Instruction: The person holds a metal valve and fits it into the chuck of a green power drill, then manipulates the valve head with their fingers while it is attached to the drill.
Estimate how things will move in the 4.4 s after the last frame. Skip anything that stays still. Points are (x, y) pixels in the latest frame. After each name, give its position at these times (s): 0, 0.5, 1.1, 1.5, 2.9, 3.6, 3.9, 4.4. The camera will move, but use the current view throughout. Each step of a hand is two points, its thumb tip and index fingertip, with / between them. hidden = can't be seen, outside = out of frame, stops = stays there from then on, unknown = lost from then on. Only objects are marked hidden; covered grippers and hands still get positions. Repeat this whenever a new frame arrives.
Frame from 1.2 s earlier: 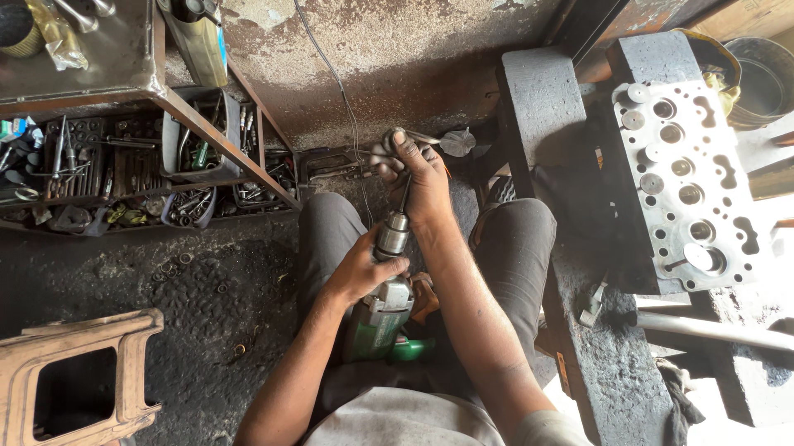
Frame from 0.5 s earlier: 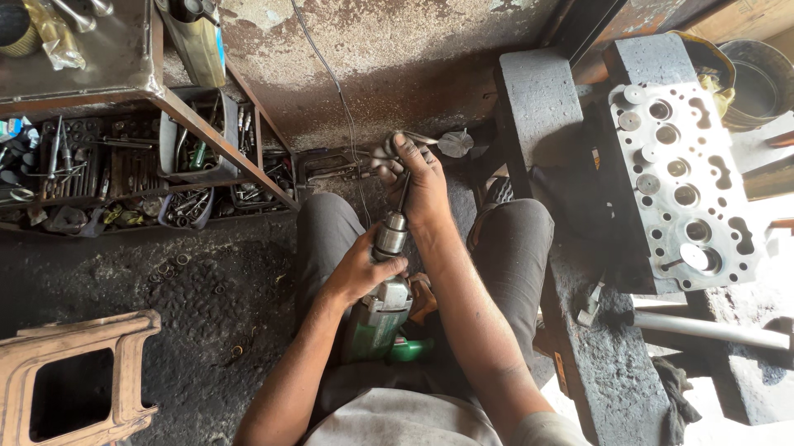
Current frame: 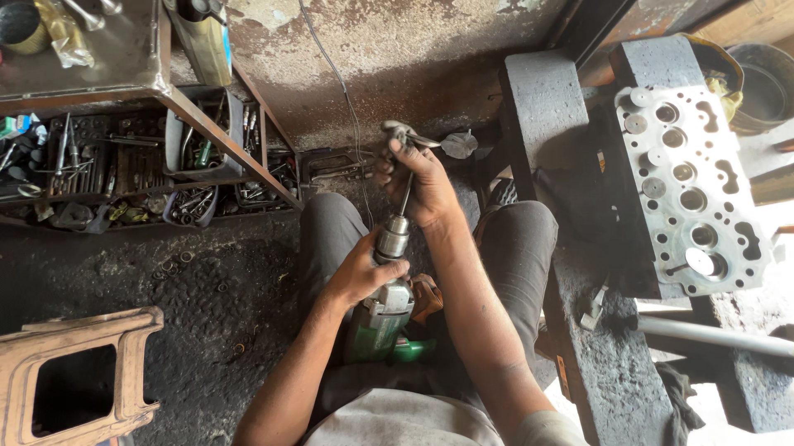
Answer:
right hand: (397, 145)/(387, 127) (399, 148)/(402, 126) (404, 149)/(409, 124) (406, 148)/(413, 124) (380, 170)/(388, 160) (384, 175)/(389, 155) (382, 179)/(388, 161) (389, 169)/(393, 156)

